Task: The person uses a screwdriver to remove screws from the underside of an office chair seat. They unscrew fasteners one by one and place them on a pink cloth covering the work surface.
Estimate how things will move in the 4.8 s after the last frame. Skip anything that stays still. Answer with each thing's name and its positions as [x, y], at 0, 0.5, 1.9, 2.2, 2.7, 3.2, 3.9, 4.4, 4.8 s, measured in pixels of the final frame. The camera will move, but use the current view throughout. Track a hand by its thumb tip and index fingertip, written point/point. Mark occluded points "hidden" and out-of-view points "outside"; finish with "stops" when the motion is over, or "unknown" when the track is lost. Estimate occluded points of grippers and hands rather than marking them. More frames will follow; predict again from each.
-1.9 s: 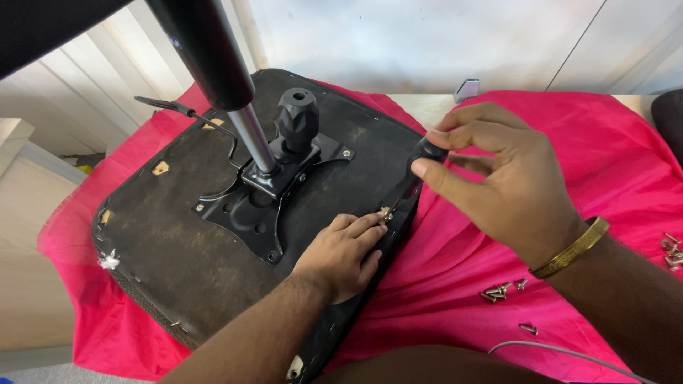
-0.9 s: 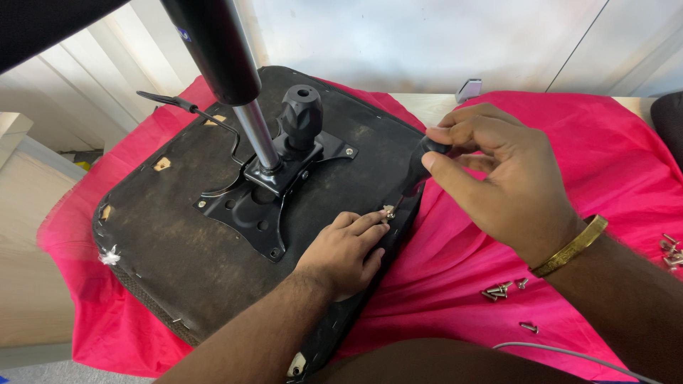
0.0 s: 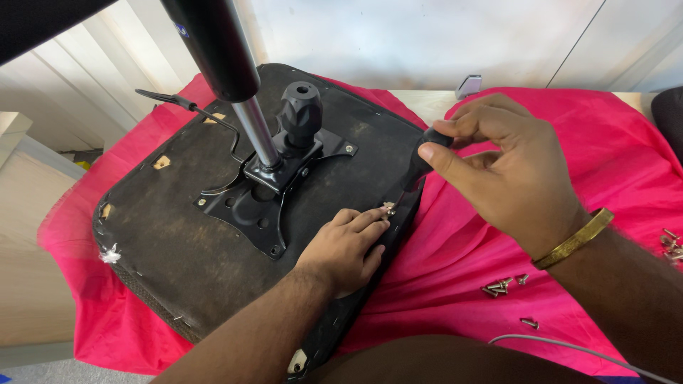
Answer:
right hand: [431, 151]/[439, 136] [439, 159]/[435, 134] [441, 156]/[432, 129] [438, 156]/[439, 135] [447, 159]/[433, 129] [439, 157]/[452, 135] [443, 161]/[451, 134] [438, 166]/[442, 138] [444, 165]/[455, 145]

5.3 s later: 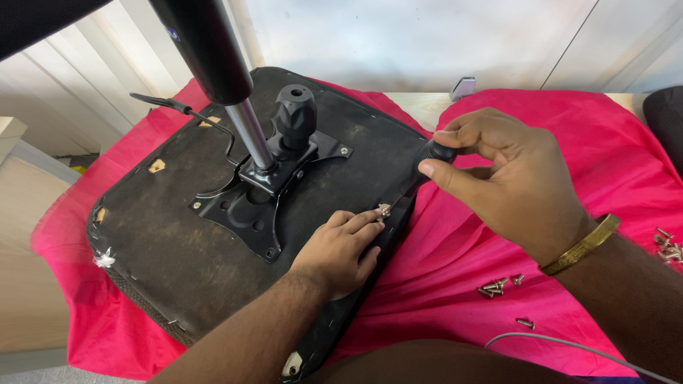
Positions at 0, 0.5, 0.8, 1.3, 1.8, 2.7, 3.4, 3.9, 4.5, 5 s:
right hand: [431, 172]/[434, 144] [435, 175]/[447, 153] [434, 175]/[441, 154] [436, 177]/[441, 154] [436, 175]/[444, 152] [437, 168]/[442, 138] [445, 170]/[444, 141] [439, 165]/[442, 142] [436, 168]/[439, 143] [442, 169]/[440, 149]

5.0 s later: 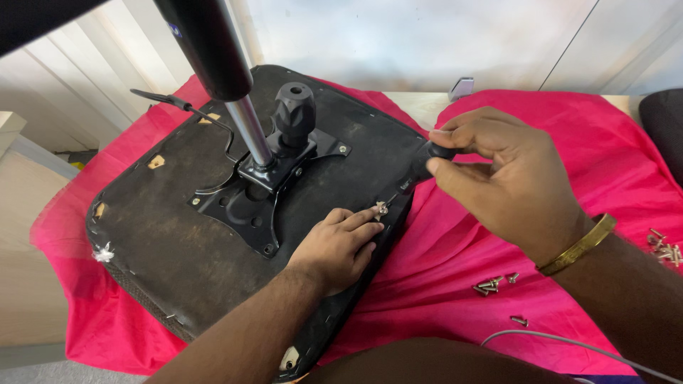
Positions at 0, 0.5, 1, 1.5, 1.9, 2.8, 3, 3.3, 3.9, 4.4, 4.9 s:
right hand: [439, 167]/[437, 147] [443, 164]/[440, 121] [442, 162]/[446, 140] [432, 163]/[435, 141] [440, 162]/[442, 138] [440, 166]/[432, 139] [436, 159]/[432, 133] [435, 155]/[437, 138] [438, 148]/[456, 136] [435, 155]/[441, 135] [430, 159]/[437, 134]

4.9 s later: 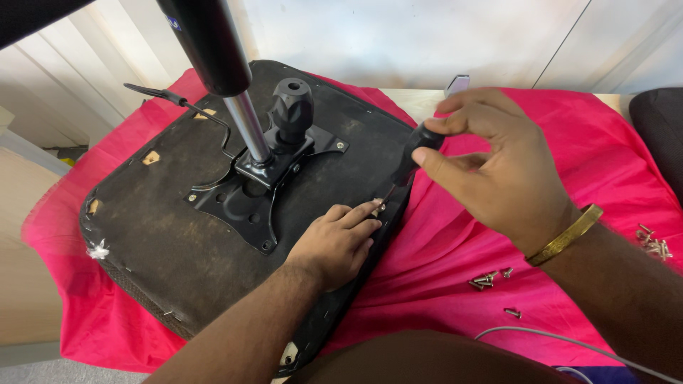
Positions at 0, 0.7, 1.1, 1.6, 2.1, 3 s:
left hand: [368, 244]/[376, 223] [368, 244]/[376, 224] [368, 245]/[376, 225] [368, 245]/[376, 224] [369, 242]/[376, 223] [381, 230]/[375, 192]
right hand: [429, 155]/[436, 129] [437, 149]/[443, 107] [430, 144]/[443, 127] [429, 144]/[430, 122] [440, 134]/[434, 115] [426, 149]/[434, 121]

